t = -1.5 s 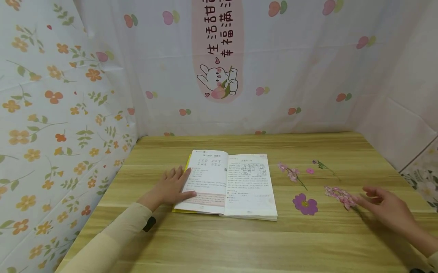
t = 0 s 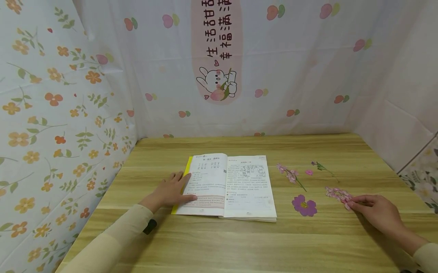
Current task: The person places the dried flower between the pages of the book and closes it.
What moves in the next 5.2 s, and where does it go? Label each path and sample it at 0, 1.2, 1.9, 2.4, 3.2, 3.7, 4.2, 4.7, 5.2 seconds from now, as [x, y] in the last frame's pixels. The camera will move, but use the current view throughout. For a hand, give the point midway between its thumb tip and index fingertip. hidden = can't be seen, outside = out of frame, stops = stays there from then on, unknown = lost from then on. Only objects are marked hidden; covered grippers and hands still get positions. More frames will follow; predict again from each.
dried sprig of dense pink blossoms: [342, 197] [333, 186] [286, 171] [264, 166] [239, 173] [235, 176] [233, 178] stops
right hand: [354, 203] [345, 187] [294, 178] [272, 172] [246, 176] [241, 180] [240, 182] [251, 175] [261, 161]

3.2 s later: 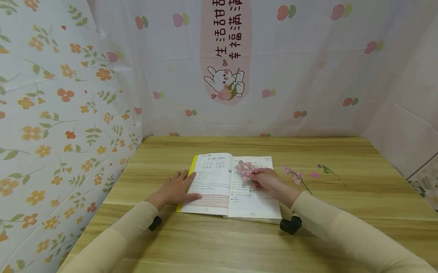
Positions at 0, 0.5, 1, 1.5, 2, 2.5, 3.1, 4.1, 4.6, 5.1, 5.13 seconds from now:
right hand: [251, 177] [247, 181] [245, 182] [257, 176] [267, 162] [265, 160] [265, 164] [275, 159] [270, 160] [242, 178] [241, 179]

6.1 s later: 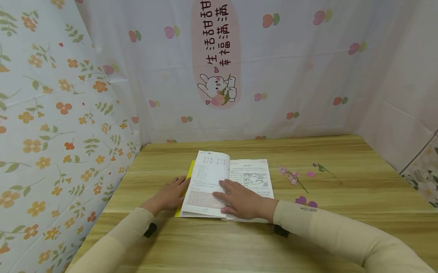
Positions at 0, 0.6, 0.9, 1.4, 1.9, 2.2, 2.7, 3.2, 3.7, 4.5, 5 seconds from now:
left hand: [193, 188] [189, 181] [198, 183] [202, 186] stops
right hand: [219, 203] [218, 204] [217, 205] [217, 205] [220, 203] [232, 192] [277, 172] [326, 160] [333, 167] [332, 172] [334, 174]

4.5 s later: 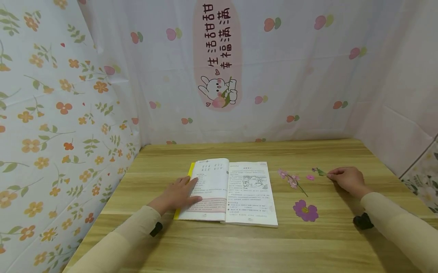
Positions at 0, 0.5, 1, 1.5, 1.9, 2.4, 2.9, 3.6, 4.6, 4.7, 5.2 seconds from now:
dried green stem with purple bud: [321, 172] [321, 174] [321, 174] [321, 172] [320, 169] [306, 164] [283, 166] [254, 171] [236, 176] stops
right hand: [332, 175] [333, 178] [327, 173] [327, 173] [326, 169] [314, 165] [290, 166] [260, 172] [241, 177] stops

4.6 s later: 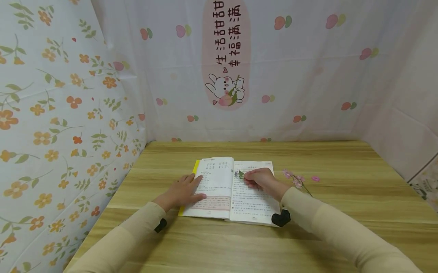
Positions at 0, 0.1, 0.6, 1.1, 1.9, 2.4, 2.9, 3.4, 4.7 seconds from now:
right hand: [247, 176] [246, 177] [246, 177] [252, 173] [263, 165] [265, 165] [265, 165] [268, 154] [237, 184]

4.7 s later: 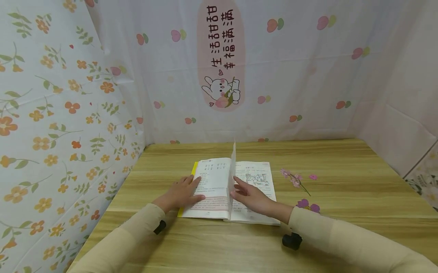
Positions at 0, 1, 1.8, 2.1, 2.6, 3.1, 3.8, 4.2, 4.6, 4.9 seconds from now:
left hand: [205, 187] [196, 184] [205, 183] stops
right hand: [234, 184] [220, 204] [219, 207] [219, 207] [218, 207] [235, 196] [290, 167] [313, 164] [318, 170] [315, 173]

